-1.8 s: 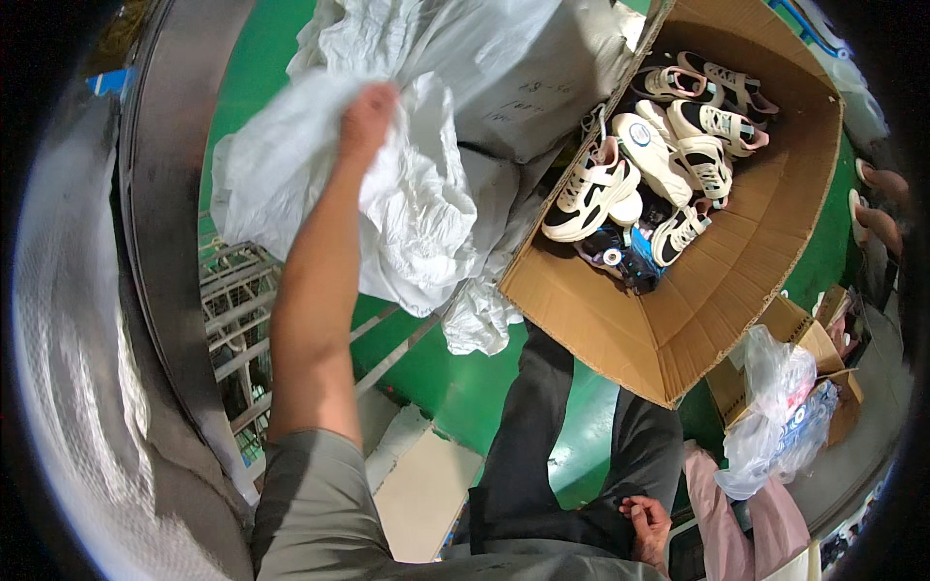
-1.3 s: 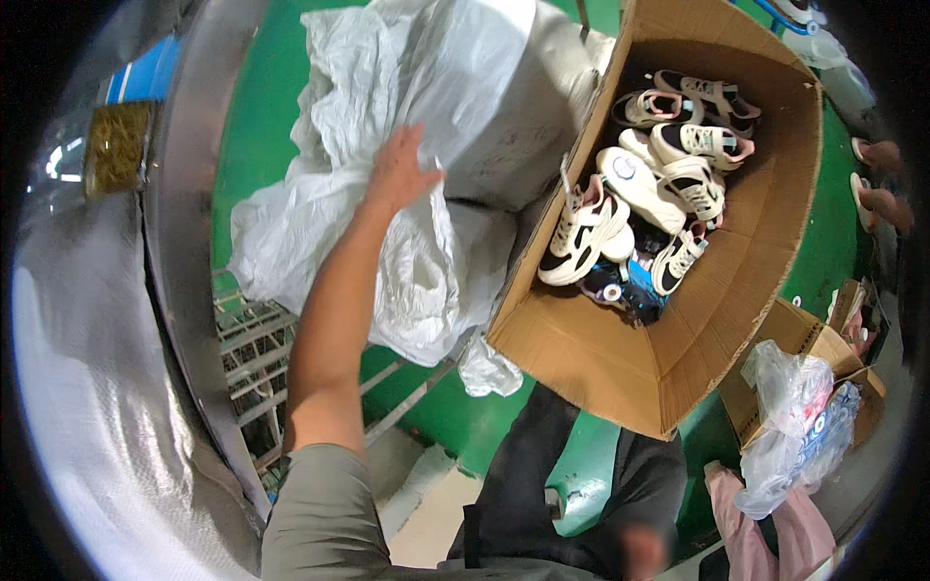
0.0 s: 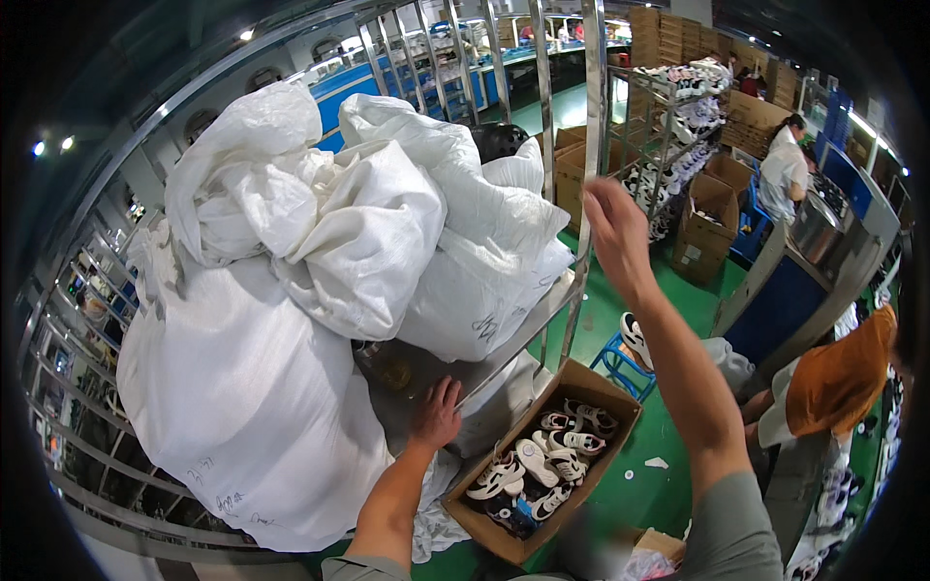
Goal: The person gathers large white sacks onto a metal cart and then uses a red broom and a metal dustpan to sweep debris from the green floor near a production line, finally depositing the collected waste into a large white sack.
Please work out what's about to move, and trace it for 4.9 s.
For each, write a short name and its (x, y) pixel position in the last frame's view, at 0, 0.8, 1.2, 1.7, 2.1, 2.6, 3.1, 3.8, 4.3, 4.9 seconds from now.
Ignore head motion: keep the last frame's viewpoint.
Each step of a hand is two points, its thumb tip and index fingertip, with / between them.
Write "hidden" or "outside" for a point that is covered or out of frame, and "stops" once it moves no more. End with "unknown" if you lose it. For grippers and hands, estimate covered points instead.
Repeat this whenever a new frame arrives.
white woven sack with black parts inside: (480, 254) (480, 254) (469, 240) (470, 212) (468, 243) (468, 250) (466, 243) (471, 251) (472, 238) (475, 238)
right hand: (586, 201)/(589, 191) (547, 136)/(544, 126) (429, 219)/(439, 220) (425, 202)/(426, 190) (531, 138)/(526, 155) (511, 164)/(505, 169) (438, 127)/(435, 133) (488, 150)/(485, 172) (442, 80)/(448, 83) (401, 134)/(403, 138)

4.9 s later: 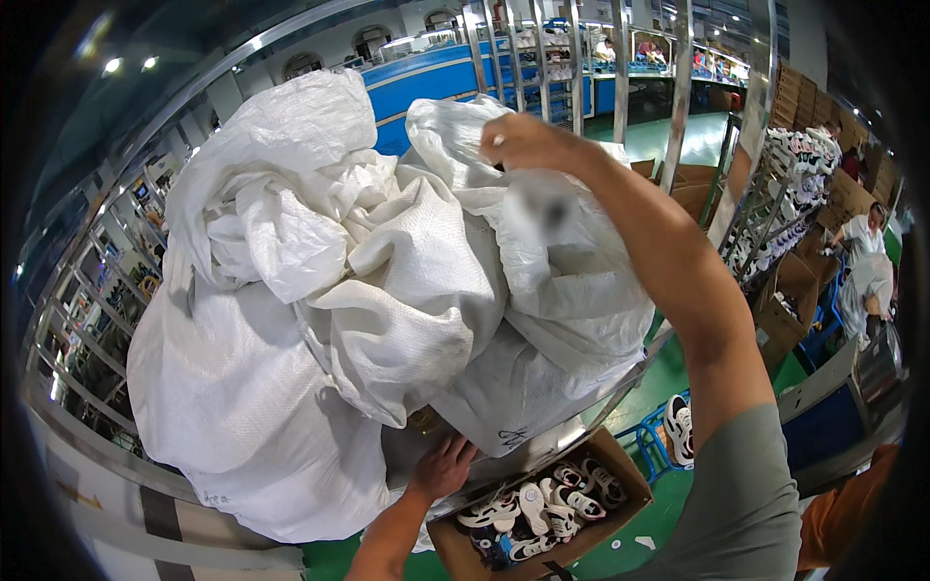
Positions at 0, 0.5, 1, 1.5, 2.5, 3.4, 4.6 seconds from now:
white woven sack with black parts inside: (545, 298) (546, 293) (540, 297) (557, 280) (580, 298) (563, 302) (597, 253)
left hand: (464, 469)/(471, 446) (466, 467)/(472, 447) (464, 468)/(472, 450) (470, 461)/(477, 440) (469, 461)/(480, 438) (467, 464)/(477, 440) (480, 459)/(490, 437)
right hand: (485, 150)/(488, 154) (558, 162)/(570, 165) (449, 200)/(459, 195) (561, 309)/(549, 292) (590, 262)/(575, 243) (525, 226)/(529, 226) (527, 173)/(528, 169)

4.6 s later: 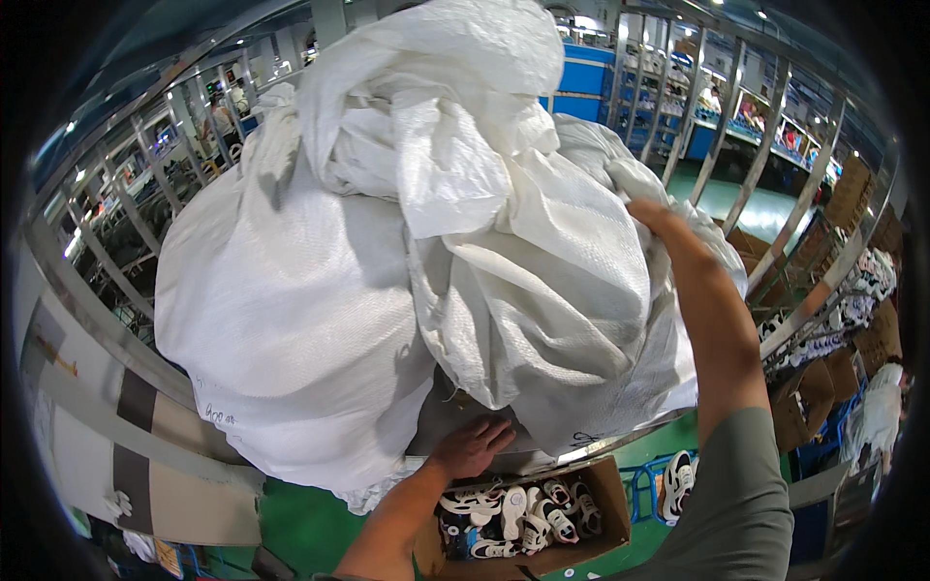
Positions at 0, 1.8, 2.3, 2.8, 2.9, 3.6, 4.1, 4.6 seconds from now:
white woven sack with black parts inside: (654, 290) (602, 358) stops
left hand: (491, 453)/(508, 433) (474, 441)/(498, 422) (459, 438)/(485, 416) (432, 441)/(457, 404) (427, 441)/(448, 401) (695, 426)/(693, 418) (689, 331)/(659, 338) (647, 353)/(626, 380)
right hand: (622, 194)/(622, 190) (739, 487)/(738, 466) outside outside outside outside (787, 490)/(785, 487) (763, 494)/(762, 497)

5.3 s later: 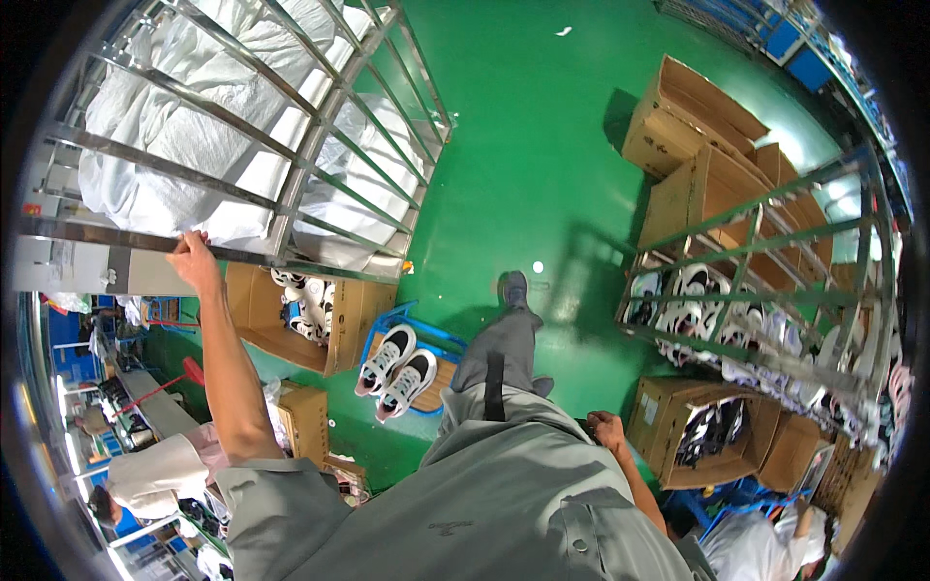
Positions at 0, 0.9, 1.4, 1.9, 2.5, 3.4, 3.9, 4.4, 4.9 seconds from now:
round full white woven sack: (356, 182) (356, 182) (356, 182) (356, 182) (356, 182) (365, 155) (362, 165) (367, 172) (364, 174)
left hand: (189, 230)/(188, 239) (461, 188)/(463, 194) (507, 121)/(510, 128) (467, 66)/(460, 73) (426, 82)/(410, 102) (284, 143)/(270, 157) (326, 143)/(331, 148) (329, 178)/(336, 187) (341, 191)/(347, 200)
right hand: (591, 417)/(587, 419) (651, 167)/(652, 172) (600, 50)/(601, 56) (549, 17)/(552, 22) (421, 22)/(407, 25) (314, 126)/(308, 130) (341, 127)/(323, 139) (316, 153)/(322, 160) (330, 155)/(312, 161)

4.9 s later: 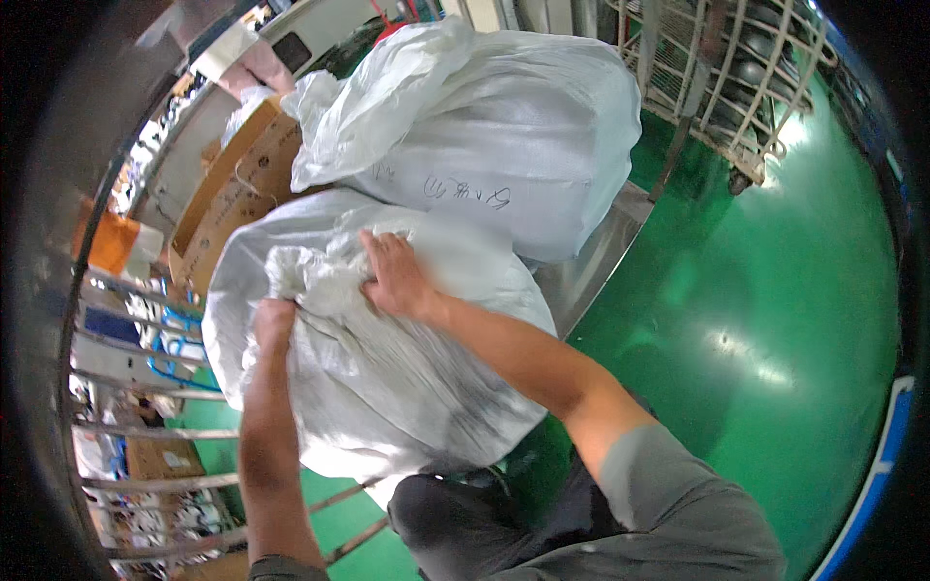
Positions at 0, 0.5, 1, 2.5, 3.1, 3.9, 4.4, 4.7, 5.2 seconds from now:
white sack with loose crumpled top: (494, 138) (494, 138) (494, 138) (499, 144) (587, 157) stops
round full white woven sack: (378, 334) (401, 335) (397, 335) (440, 355) stops
left hand: (295, 292)/(289, 299) (328, 271)/(298, 232) (326, 271)/(316, 266) (395, 130)/(385, 129) (380, 218)/(352, 188) outside outside outside outside
right hand: (367, 284)/(371, 237) (392, 308)/(407, 304) (539, 357)/(546, 360) (641, 473)/(659, 444) (602, 538)/(618, 516) outside (703, 576)/(703, 572) outside outside

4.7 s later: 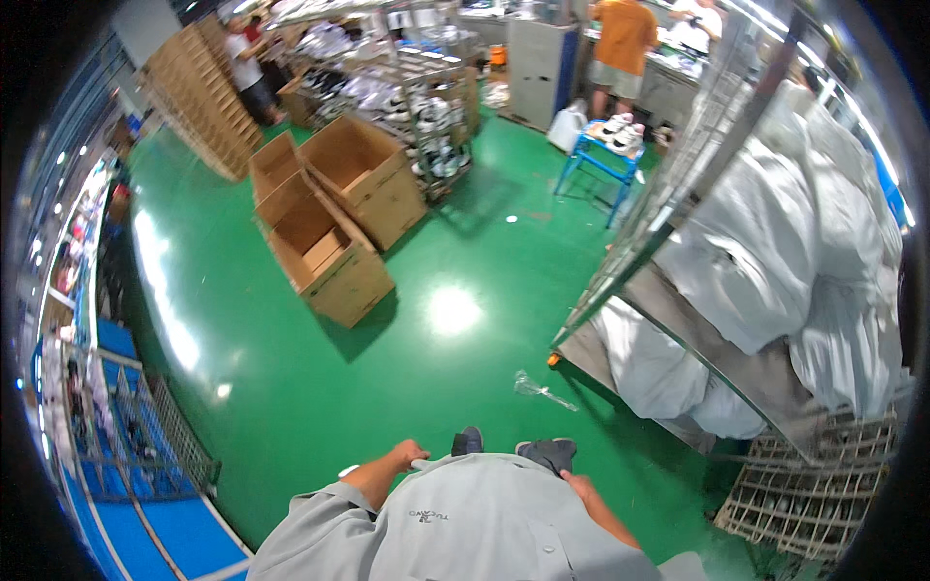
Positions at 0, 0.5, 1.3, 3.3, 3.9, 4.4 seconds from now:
left hand: (428, 455)/(421, 460) (428, 465)/(424, 469) (408, 393)/(411, 394) (482, 126)/(480, 125) (559, 86)/(559, 87) (577, 90)/(575, 91)
right hand: (562, 469)/(565, 477) (544, 400)/(551, 403) (554, 335)/(557, 344) (735, 83)/(732, 89) (740, 89)/(731, 96) (751, 118)/(747, 135)

